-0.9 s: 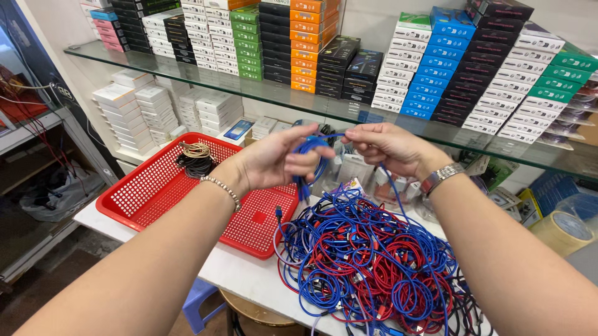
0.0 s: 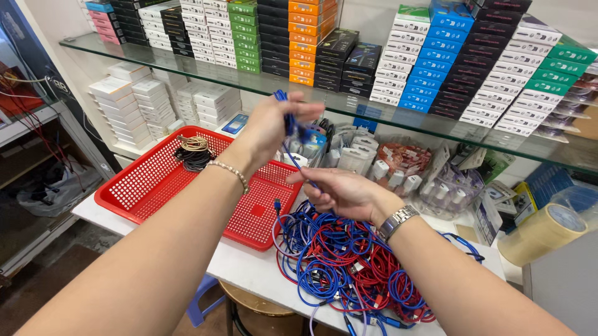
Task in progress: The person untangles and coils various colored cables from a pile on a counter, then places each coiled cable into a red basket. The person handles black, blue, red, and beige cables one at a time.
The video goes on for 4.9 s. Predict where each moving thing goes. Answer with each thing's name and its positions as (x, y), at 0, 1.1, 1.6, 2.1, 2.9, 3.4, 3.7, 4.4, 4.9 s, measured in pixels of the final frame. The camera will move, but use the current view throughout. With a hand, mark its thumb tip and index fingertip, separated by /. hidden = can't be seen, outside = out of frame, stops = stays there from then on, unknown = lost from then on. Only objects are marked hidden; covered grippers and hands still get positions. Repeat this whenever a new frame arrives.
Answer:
blue charging cable: (292, 125) (270, 133) (316, 114) (317, 170) (313, 151) (326, 152) (326, 158) (261, 160) (252, 175)
left hand: (294, 102)/(304, 99) (290, 141)/(279, 146) (295, 83)/(307, 85) (317, 148)/(315, 169) (303, 147)/(304, 155) (314, 153)/(317, 157) (316, 157)/(317, 163) (258, 164)/(260, 167) (249, 182)/(249, 190)
right hand: (310, 170)/(296, 183) (357, 174)/(351, 183) (343, 170)/(335, 176) (341, 151)/(329, 148) (337, 157)/(332, 165) (341, 163)/(335, 163) (332, 156)/(321, 164) (280, 167)/(273, 183) (259, 182)/(265, 183)

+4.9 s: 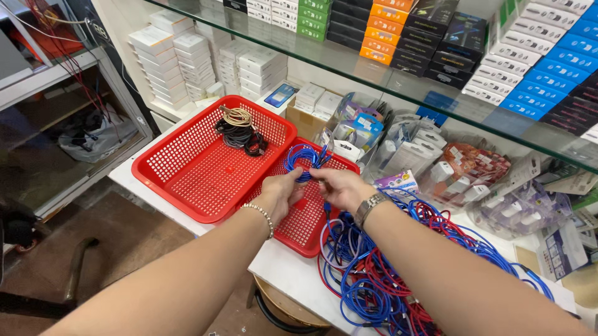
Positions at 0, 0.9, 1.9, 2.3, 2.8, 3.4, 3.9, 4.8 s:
blue charging cable: (304, 161) (307, 163) (313, 176) (313, 176) (313, 176) (313, 176) (313, 176) hidden
blue charging cable: hidden hidden hidden (456, 253) (514, 171) (503, 184) (468, 169) (438, 176)
left hand: (300, 170)/(298, 178) (314, 165)/(301, 168) (455, 226)/(450, 215) (452, 240)/(454, 238) (390, 135)/(399, 140) (482, 166)/(483, 159) (465, 144)/(467, 146) (454, 142)/(468, 144)
right hand: (311, 171)/(318, 173) (314, 164)/(325, 166) (501, 250)/(509, 238) (462, 294)/(480, 290) outside (588, 165)/(539, 165) (495, 181)/(487, 187) (579, 175)/(547, 180)

